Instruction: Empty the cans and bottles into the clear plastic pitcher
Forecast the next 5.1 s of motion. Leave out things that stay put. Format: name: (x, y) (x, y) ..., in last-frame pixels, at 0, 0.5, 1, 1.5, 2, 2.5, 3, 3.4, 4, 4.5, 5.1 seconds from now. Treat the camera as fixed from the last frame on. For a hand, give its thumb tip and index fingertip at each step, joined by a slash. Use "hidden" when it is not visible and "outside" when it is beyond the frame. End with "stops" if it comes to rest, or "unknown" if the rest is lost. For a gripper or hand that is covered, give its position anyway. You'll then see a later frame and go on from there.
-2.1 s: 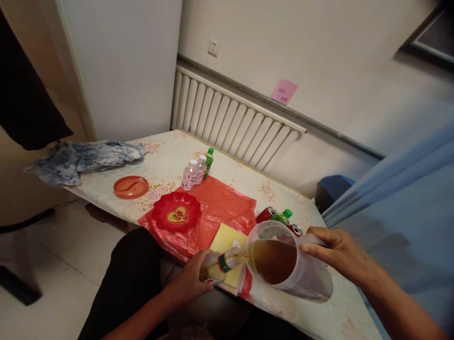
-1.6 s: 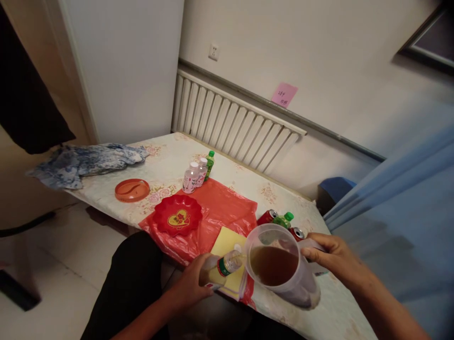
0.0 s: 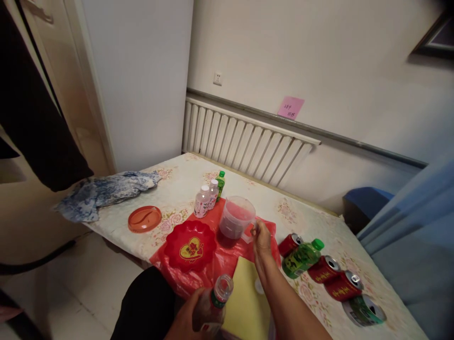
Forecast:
tea bottle with green and white label: (211, 308) (217, 312) (232, 320) (241, 327) (245, 338) (248, 336) (258, 325) (275, 327) (318, 316) (331, 285) (327, 271)
white bottle cap: (259, 286) (259, 286) (265, 286) (282, 314) (278, 327) (279, 321) (275, 302) (291, 305) (344, 297) (355, 275) (344, 258)
left hand: (214, 332)/(211, 291) (217, 335)/(217, 293) outside/(230, 299) outside/(238, 307) outside/(245, 317) outside/(248, 314) outside/(253, 304) outside/(271, 305) (249, 287)/(246, 280) (238, 280)/(237, 276) (237, 280)/(236, 275)
right hand: (258, 220)/(257, 229) (266, 243)/(269, 239) (265, 290)/(261, 280) (286, 325)/(267, 301) outside/(268, 317) (277, 336)/(268, 307) outside/(270, 292) outside/(269, 314) (324, 330)/(320, 303) (334, 289)/(337, 278) (328, 273)/(331, 266)

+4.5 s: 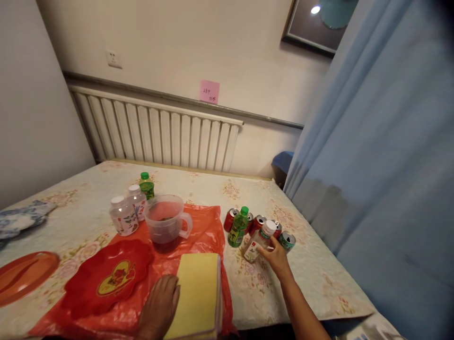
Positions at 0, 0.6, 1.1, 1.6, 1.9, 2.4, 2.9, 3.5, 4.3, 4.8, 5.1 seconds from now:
tea bottle with green and white label: (258, 243) (255, 233) stops
white bottle cap: (270, 227) (264, 217) stops
right hand: (258, 246)/(262, 235) (255, 235)/(258, 227) (254, 238)/(261, 230) (250, 249)/(255, 241) stops

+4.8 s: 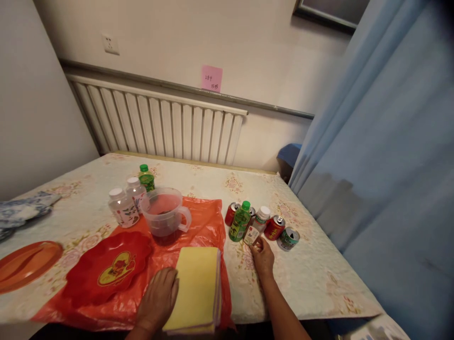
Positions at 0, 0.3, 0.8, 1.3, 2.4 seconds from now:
right hand: (252, 245)/(257, 236) (252, 244)/(257, 236) (253, 245)/(257, 236) (252, 245)/(257, 236) (255, 256)/(257, 248)

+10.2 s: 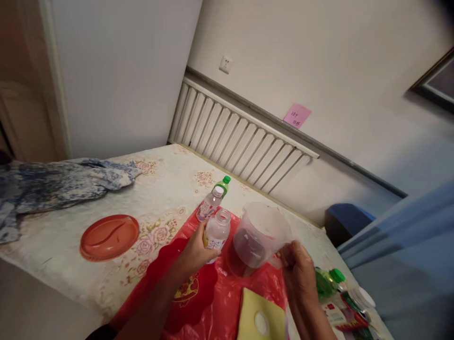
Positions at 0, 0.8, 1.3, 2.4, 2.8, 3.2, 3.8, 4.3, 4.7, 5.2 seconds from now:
clear plastic pitcher: (258, 239) (273, 246) (284, 251) (284, 245) stops
clear bottle with white patterned label: (216, 234) (227, 243) stops
left hand: (216, 250)/(216, 225) (222, 261)/(226, 233) (222, 261)/(225, 232) unknown

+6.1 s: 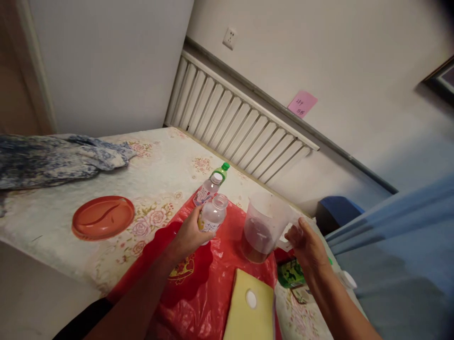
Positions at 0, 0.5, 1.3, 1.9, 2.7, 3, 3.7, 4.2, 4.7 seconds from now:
clear plastic pitcher: (264, 228) (251, 231) (243, 229) stops
clear bottle with white patterned label: (212, 216) (211, 215) (212, 216) (212, 217) (225, 249) (248, 301) outside outside outside
white bottle cap: (251, 299) (251, 299) (251, 299) (251, 299) (265, 304) (283, 314) outside outside outside
right hand: (299, 218)/(302, 234) (285, 226)/(285, 241) (278, 228)/(277, 241) unknown

